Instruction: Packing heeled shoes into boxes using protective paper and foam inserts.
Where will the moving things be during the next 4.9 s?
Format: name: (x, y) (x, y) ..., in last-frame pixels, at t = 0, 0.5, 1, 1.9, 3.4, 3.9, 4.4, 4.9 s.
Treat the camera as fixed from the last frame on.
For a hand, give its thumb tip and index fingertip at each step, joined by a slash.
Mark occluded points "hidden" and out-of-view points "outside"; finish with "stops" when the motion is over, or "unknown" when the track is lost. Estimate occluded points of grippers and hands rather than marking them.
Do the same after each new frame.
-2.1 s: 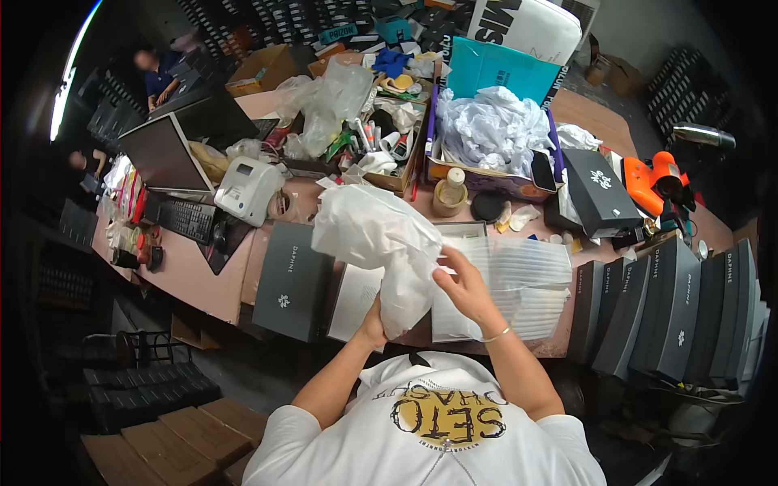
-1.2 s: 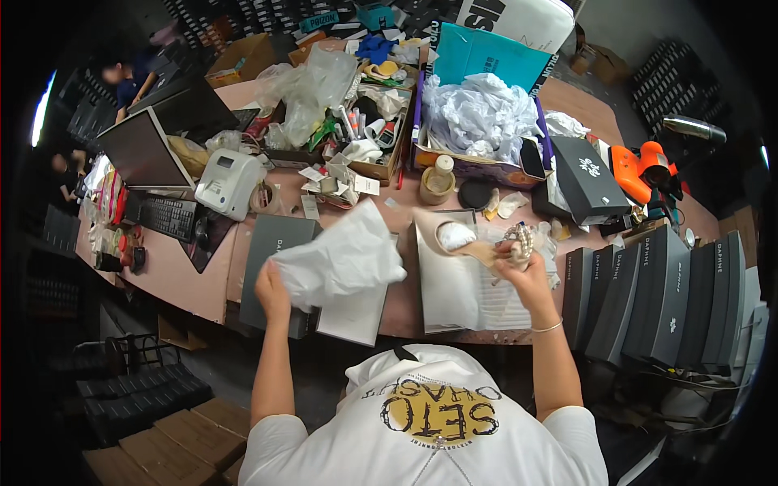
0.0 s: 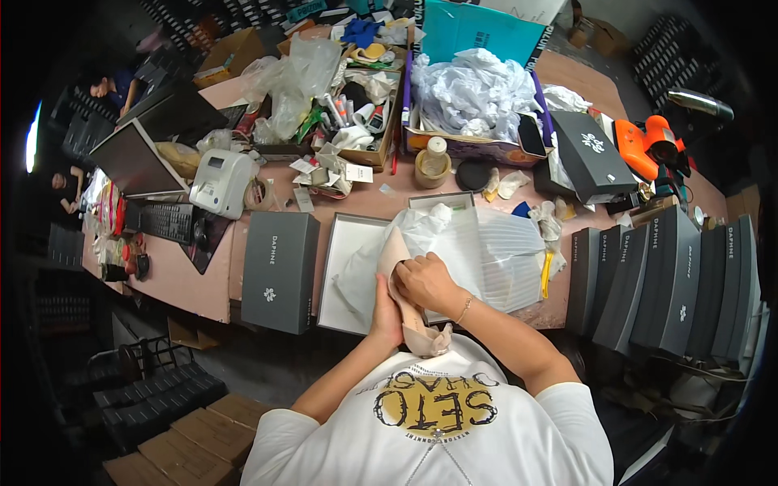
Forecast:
beige high-heeled shoe: (406, 298) (408, 288) (409, 303) (395, 306) (413, 299) (409, 298) (374, 292) (385, 295)
crumpled paper toe stuffing: (407, 264) (440, 215) (440, 215) (440, 215) (407, 262) (407, 266) (400, 259) (395, 253)
left hand: (377, 274)/(409, 268) (370, 262)/(406, 258) (377, 241)/(396, 246) (363, 282)/(397, 278) (386, 271)/(420, 279) (396, 272)/(425, 274) (386, 261)/(412, 265) (389, 258)/(418, 264)
right hand: (403, 284)/(407, 277) (410, 286)/(413, 273) (372, 284)/(388, 281) (455, 240)/(452, 226) (406, 281)/(402, 262) (410, 280)/(407, 221) (433, 308)/(426, 289) (412, 349)/(410, 311)

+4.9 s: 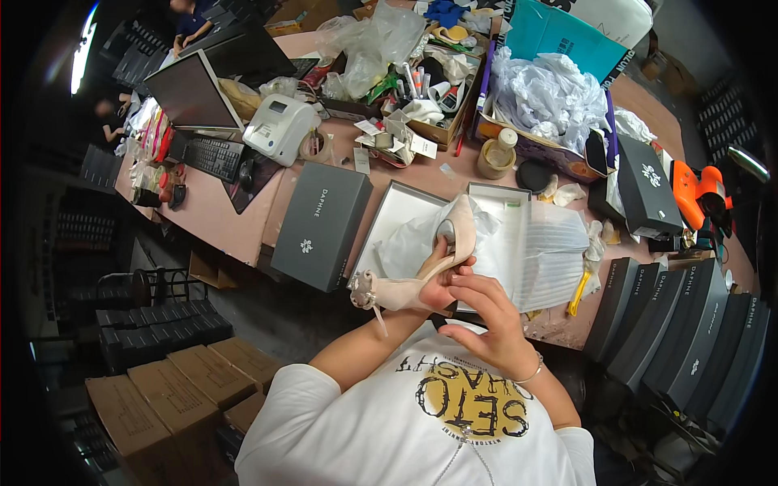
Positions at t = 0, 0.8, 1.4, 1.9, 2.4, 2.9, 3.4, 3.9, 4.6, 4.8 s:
beige high-heeled shoe: (428, 270) (476, 272) (388, 237) stops
ribbed white foam sheet: (535, 255) (535, 255) (535, 254) (468, 217) (384, 239) (426, 250) (424, 260) (476, 279) stops
white tissue paper: hidden hidden hidden (489, 247) (483, 243) (604, 287) stops
small paper tag: hidden hidden hidden hidden (518, 218) (518, 218) (518, 218) (483, 215) (406, 125) (412, 134)
left hand: (438, 235)/(465, 248) (423, 241)/(418, 226) (394, 233)/(392, 223) (502, 273)/(503, 249) (441, 246)/(438, 229) (451, 239)/(438, 212) (403, 249)/(384, 229) (457, 301)/(461, 277) (465, 304)/(470, 274) (466, 311)/(472, 279)
right hand: (446, 329)/(455, 289) (550, 280)/(521, 261) (486, 290)/(502, 268) (419, 309)/(409, 295) (478, 279)/(489, 265) (556, 280)/(570, 265) (494, 285)/(487, 271) (482, 225)/(493, 212) (445, 157)/(449, 148) (481, 281)/(483, 276)

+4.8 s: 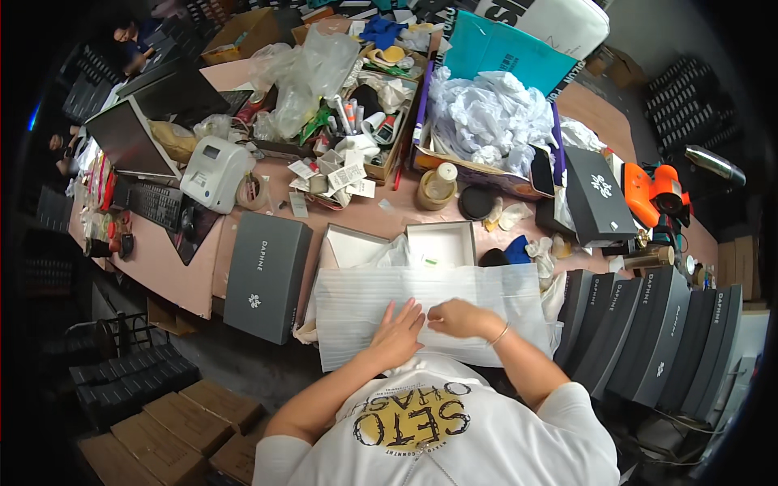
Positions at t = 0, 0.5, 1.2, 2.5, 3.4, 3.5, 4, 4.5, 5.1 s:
beige high-heeled shoe: hidden hidden hidden (452, 286) (423, 295) (437, 307) (508, 318) (432, 318) (378, 317)
white shoe bag: hidden hidden hidden (500, 314) (443, 325) (448, 331) (441, 300) (422, 312) (422, 312)
ribbed white foam sheet: (428, 313) (485, 291) (487, 300) (463, 274) stops
open gray shoebox: (441, 258) (441, 272) (432, 288) stops
crumpled paper toe stuffing: hidden hidden hidden hidden hidden hidden (509, 302) (444, 301) (399, 258)
left hand: (420, 347)/(421, 315) (442, 331)/(439, 306) (451, 282)/(443, 265) (429, 262)/(443, 254) (380, 311)/(386, 308) (369, 284)/(376, 283) (429, 283)/(423, 281) (412, 294)/(442, 305) (341, 301)/(386, 302)
right hand: (430, 318)/(432, 311) (463, 306)/(469, 289) (514, 311)/(520, 311) (492, 312)/(487, 299) (483, 320)/(470, 309) (490, 336)/(477, 329) (512, 363)/(525, 352) (447, 316)/(452, 299) (412, 292)/(409, 281)

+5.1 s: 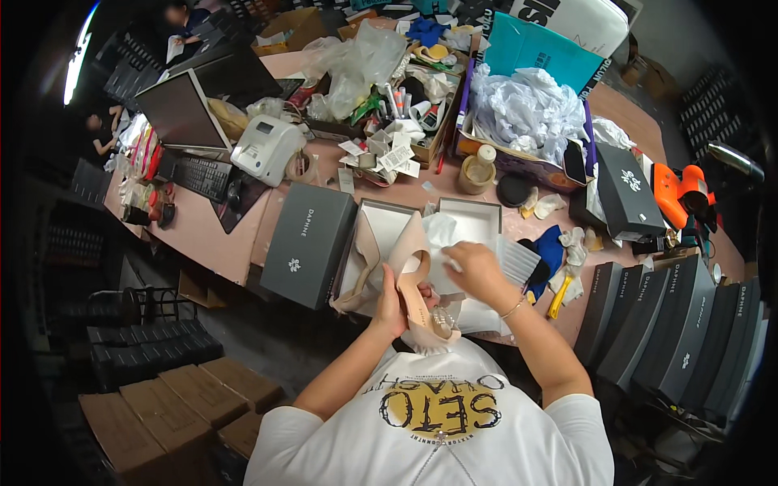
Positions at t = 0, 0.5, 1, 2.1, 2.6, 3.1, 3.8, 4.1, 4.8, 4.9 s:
beige high-heeled shoe: (416, 286) (418, 277) (434, 277) (414, 260) (434, 284) (440, 301) (441, 299) (443, 302) (417, 295) (417, 295)
white shoe bag: (444, 249) (444, 249) (444, 249) (456, 259) (496, 247) (496, 247) (496, 247) (496, 247) (489, 257) (493, 264)
ribbed white foam sheet: (504, 270) (504, 279) (522, 273) stops
crumpled paper toe stuffing: (440, 231) (457, 235) (476, 239) stops
white foam toe insert: (412, 262) (472, 251) hidden hidden hidden hidden hidden hidden hidden hidden
left hand: (382, 266)/(424, 273) (386, 259)/(425, 266) (408, 257)/(437, 256) (403, 215)/(423, 226) (422, 216)/(436, 221) (438, 240)/(434, 230) (438, 233)/(439, 224) (432, 247)/(437, 239) (408, 277)/(422, 278) (408, 280)/(420, 277)
right hand: (450, 265)/(449, 254) (480, 265)/(481, 251) (408, 249)/(419, 261) (467, 282)/(470, 248) (425, 266)/(420, 261) (422, 281)/(418, 268) (430, 305)/(429, 266) (449, 339)/(430, 311) (437, 321)/(437, 315) (462, 303)/(461, 300)

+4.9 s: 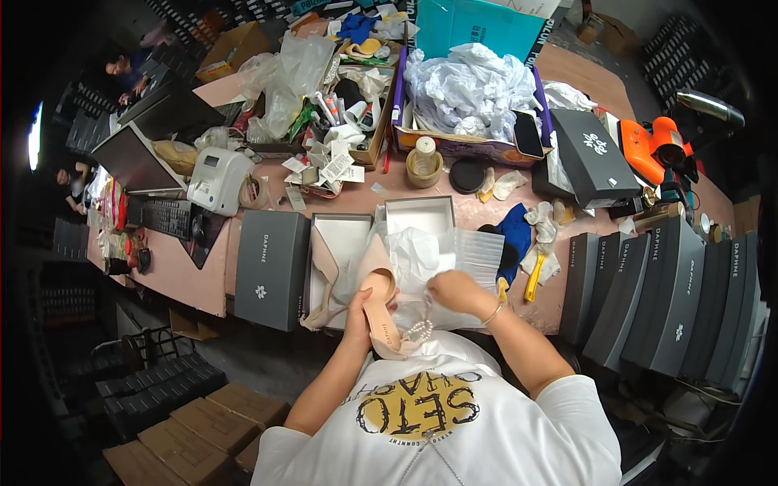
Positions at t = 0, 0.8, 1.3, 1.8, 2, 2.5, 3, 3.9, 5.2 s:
beige high-heeled shoe: (381, 301) (383, 297) (399, 293) (400, 297) (404, 298) (379, 291) (389, 292) (411, 294) (431, 272)
crumpled paper toe stuffing: (417, 249) (417, 249) (417, 249) (417, 249) (417, 249) (417, 249) (420, 231) (355, 293) (405, 275)
white foam toe insert: hidden (468, 216) (395, 294) (398, 291) (400, 297) (369, 277) (380, 278) hidden hidden
left hand: (368, 289)/(383, 282) (369, 283)/(389, 278) (385, 293)/(393, 280) (385, 293)/(397, 280) (394, 301)/(396, 280) (372, 284)/(391, 281) (377, 283)/(393, 281) (403, 282)/(420, 282) (362, 279)/(370, 275)
right hand: (429, 302)/(429, 298) (482, 214)/(478, 211) (393, 294)/(388, 275) (407, 313)/(392, 282) (408, 313)/(398, 283) (415, 263)/(418, 255) (414, 236)/(424, 223) (411, 273)/(405, 236) (435, 295)/(422, 282)

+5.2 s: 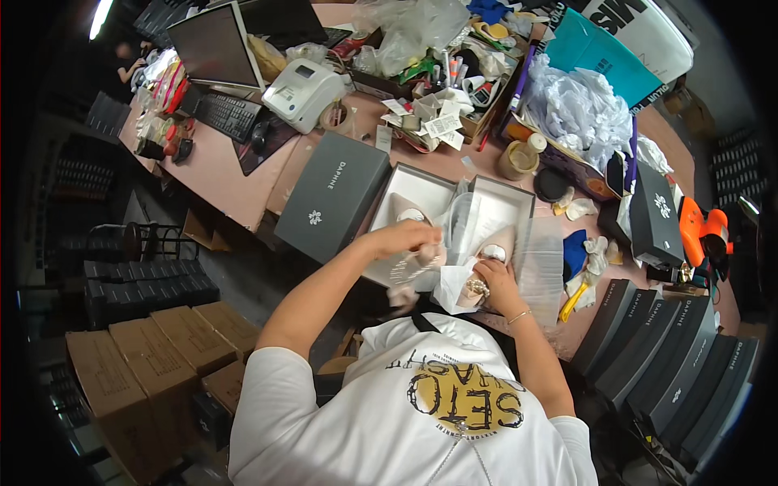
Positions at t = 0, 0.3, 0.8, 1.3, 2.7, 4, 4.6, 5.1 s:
beige high-heeled shoe: (419, 237) (422, 241) (427, 194) (477, 248) (491, 253) (477, 221) stops
beige high-heeled shoe: (489, 261) (488, 266) (532, 222) (504, 263) (506, 260) (461, 260) (455, 263) (453, 268)
left hand: (432, 242)/(438, 241) (406, 262)/(427, 242) (416, 212)/(423, 203) (477, 205)/(488, 218) (473, 209)/(491, 233) (437, 222)/(466, 230) (448, 239)/(471, 249) (446, 236)/(468, 251)
right hand: (484, 284)/(477, 267) (480, 282)/(476, 269) (518, 242)/(516, 231) (530, 225)/(498, 224) (524, 243)/(494, 244) (466, 282)/(462, 265) (457, 297)/(483, 246) (474, 295)/(468, 271)

